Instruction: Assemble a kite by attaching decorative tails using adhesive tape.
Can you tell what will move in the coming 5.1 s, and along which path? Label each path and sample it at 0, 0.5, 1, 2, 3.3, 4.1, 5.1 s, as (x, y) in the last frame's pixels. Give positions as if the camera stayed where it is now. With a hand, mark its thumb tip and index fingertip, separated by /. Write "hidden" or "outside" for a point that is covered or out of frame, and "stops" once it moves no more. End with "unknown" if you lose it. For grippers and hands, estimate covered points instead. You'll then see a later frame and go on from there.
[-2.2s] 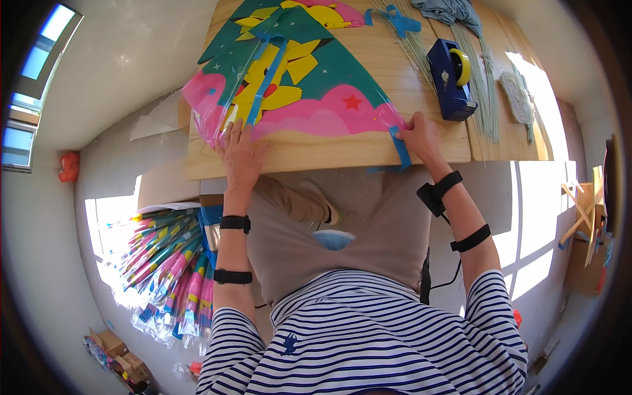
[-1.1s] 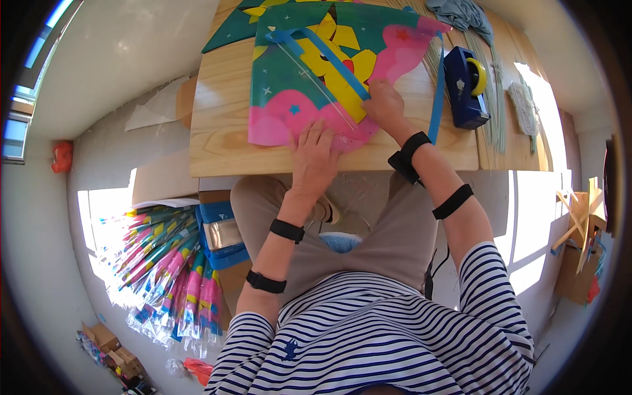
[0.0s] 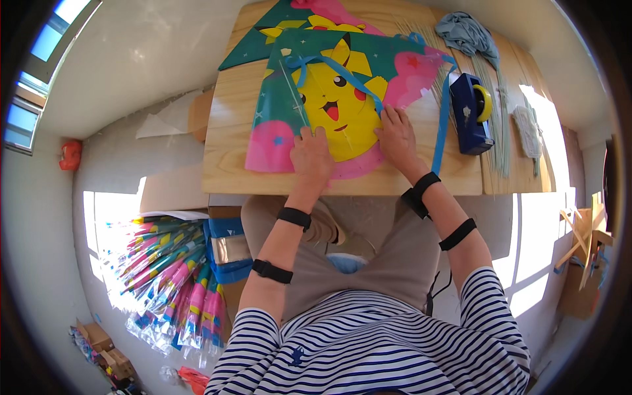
Pikachu kite sheet: (334, 99) (327, 105) (322, 102) (332, 97) (335, 94) (361, 90) (384, 98)
blue ribbon tail: (346, 75) (342, 86) (325, 69) (370, 68) (361, 56) (380, 66) (395, 84)
left hand: (322, 150)/(321, 137) (237, 147)/(242, 138) (218, 165)/(220, 157) (326, 160)/(309, 128) (326, 162)/(311, 129) (371, 144)/(354, 116) (328, 152)/(315, 121)
right hand: (379, 132)/(383, 111) (342, 157)/(349, 129) (381, 129)/(388, 109) (402, 105)/(405, 103) (389, 85)/(390, 76) (406, 117)/(410, 111) (402, 122)/(406, 110)

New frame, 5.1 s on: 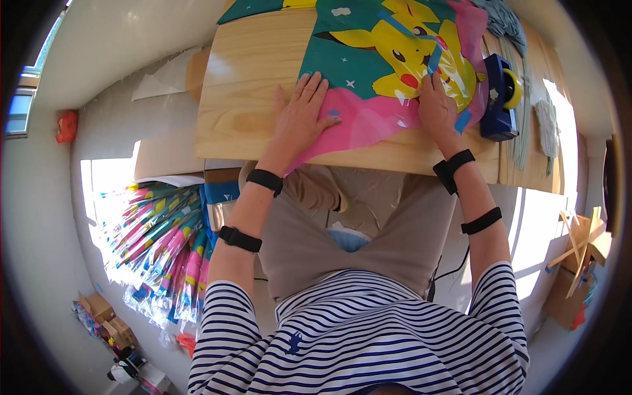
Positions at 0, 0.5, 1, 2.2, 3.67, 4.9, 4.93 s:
Pikachu kite sheet: (405, 64) (410, 33) (397, 33) (409, 53) (409, 53) (386, 48) (385, 48)
blue ribbon tail: (431, 51) (421, 21) (403, 48) (363, 194) (308, 180) (301, 151) (301, 151)
left hand: (337, 117)/(324, 82) (343, 77)/(330, 46) (319, 104)/(314, 72) (350, 189)/(351, 169) (295, 193)/(293, 177) (292, 155)/(291, 139) (294, 156)/(295, 140)
right hand: (419, 92)/(425, 80) (429, 49)/(432, 42) (381, 89)/(383, 71) (378, 210)/(381, 192) (328, 197)/(324, 189) (293, 173)/(287, 174) (293, 172)/(288, 173)

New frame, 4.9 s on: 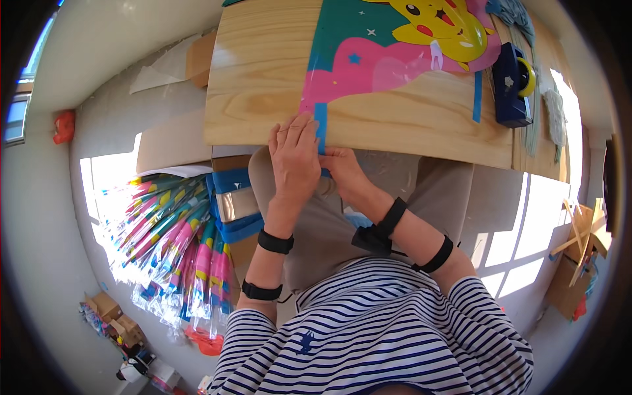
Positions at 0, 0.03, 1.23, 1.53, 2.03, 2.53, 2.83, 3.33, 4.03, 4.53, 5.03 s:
Pikachu kite sheet: (410, 30) (409, 30) (410, 30) (409, 30) (414, 29) (431, 16) stops
blue ribbon tail: (321, 133) (321, 133) (318, 114) (318, 114) (318, 110) (314, 121) stops
left hand: (313, 138)/(312, 121) (315, 139)/(316, 122) (323, 140)/(320, 120) (324, 140)/(320, 118) (326, 144)/(320, 118) (317, 143)/(315, 117) (311, 141)/(310, 116) stops
right hand: (312, 156)/(306, 158) (312, 156)/(306, 157) (313, 154)/(304, 154) (313, 155)/(303, 155) (324, 179)/(327, 174) (528, 121)/(525, 122) (523, 104)/(521, 108) (525, 118)/(523, 118) (522, 128)/(514, 125) (515, 125)/(515, 123) (511, 121)/(511, 122)

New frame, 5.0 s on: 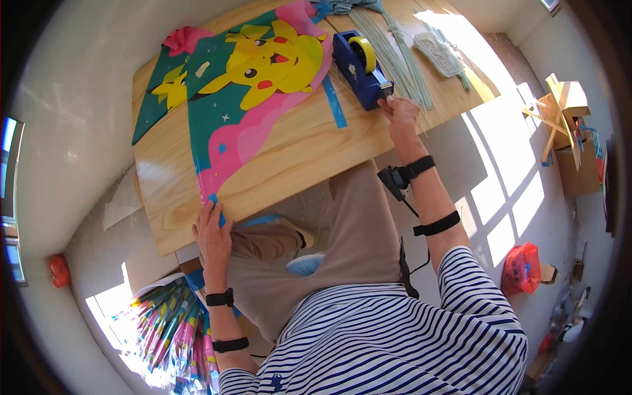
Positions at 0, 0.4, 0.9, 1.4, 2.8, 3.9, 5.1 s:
Pikachu kite sheet: (258, 71) (257, 72) (256, 73) (249, 83) (233, 97) (235, 95) (237, 94)
blue ribbon tail: (218, 210) (217, 211) (217, 212) (194, 214) (167, 216) stops
piece of clear tape: (386, 93) (388, 93) (389, 92) hidden (214, 191) (218, 193) (219, 192)
right hand: (387, 97)/(387, 97) (391, 96)/(390, 98) (390, 98)/(390, 102) (326, 98)/(327, 94) (215, 185)/(218, 185) (218, 184)/(218, 184) (216, 185)/(220, 176)

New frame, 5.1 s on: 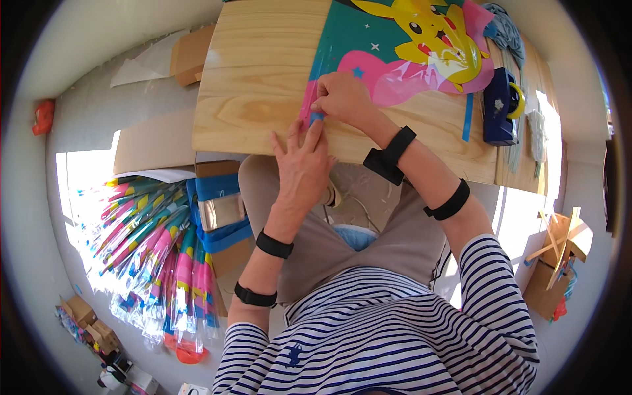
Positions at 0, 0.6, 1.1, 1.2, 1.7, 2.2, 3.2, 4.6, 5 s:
Pikachu kite sheet: (417, 41) (422, 35) (392, 39) (399, 42) (386, 43) (387, 49) (381, 44) (364, 59) (364, 62)
blue ribbon tail: (316, 118) (307, 117) (207, 118) stops
left hand: (328, 159)/(322, 129) (313, 155)/(309, 127) (243, 80)/(231, 59) (273, 82)/(265, 56) (282, 88)/(270, 63) (377, 119)/(368, 84) (347, 122)/(338, 82) (359, 124)/(366, 112) (359, 142)/(366, 127)
right hand: (315, 103)/(326, 97) (354, 91)/(361, 75) (321, 134)/(329, 105) (324, 123)/(333, 93) (396, 136)/(412, 116) (398, 152)/(411, 128) (469, 62)/(463, 58) (371, 98)/(368, 75) (375, 98)/(369, 74)

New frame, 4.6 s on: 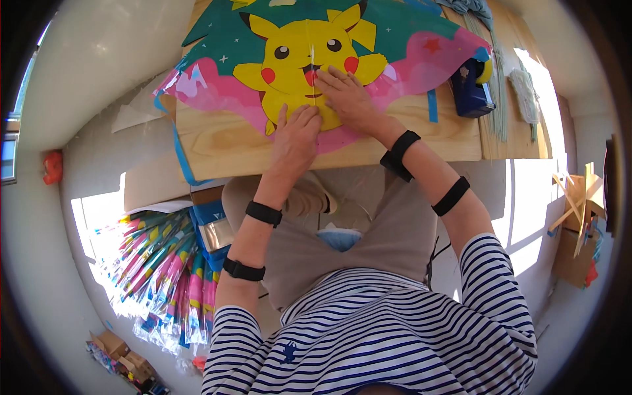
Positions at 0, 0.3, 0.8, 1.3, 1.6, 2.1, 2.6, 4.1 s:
blue ribbon tail: hidden hidden hidden hidden hidden (204, 224) (197, 234) (226, 254)
left hand: (314, 131)/(319, 119) (317, 148)/(321, 133) (311, 168)/(312, 148) (249, 184)/(239, 167) (203, 257)/(197, 255) (212, 245)/(211, 248) (205, 251)/(201, 253) (230, 270)/(226, 269)
right hand: (327, 103)/(317, 81) (331, 102)/(317, 80) (331, 98)/(319, 76) (354, 118)/(347, 100) (348, 158)/(347, 153) (333, 178)/(332, 174) (315, 189)/(313, 185) (231, 252)/(233, 254)

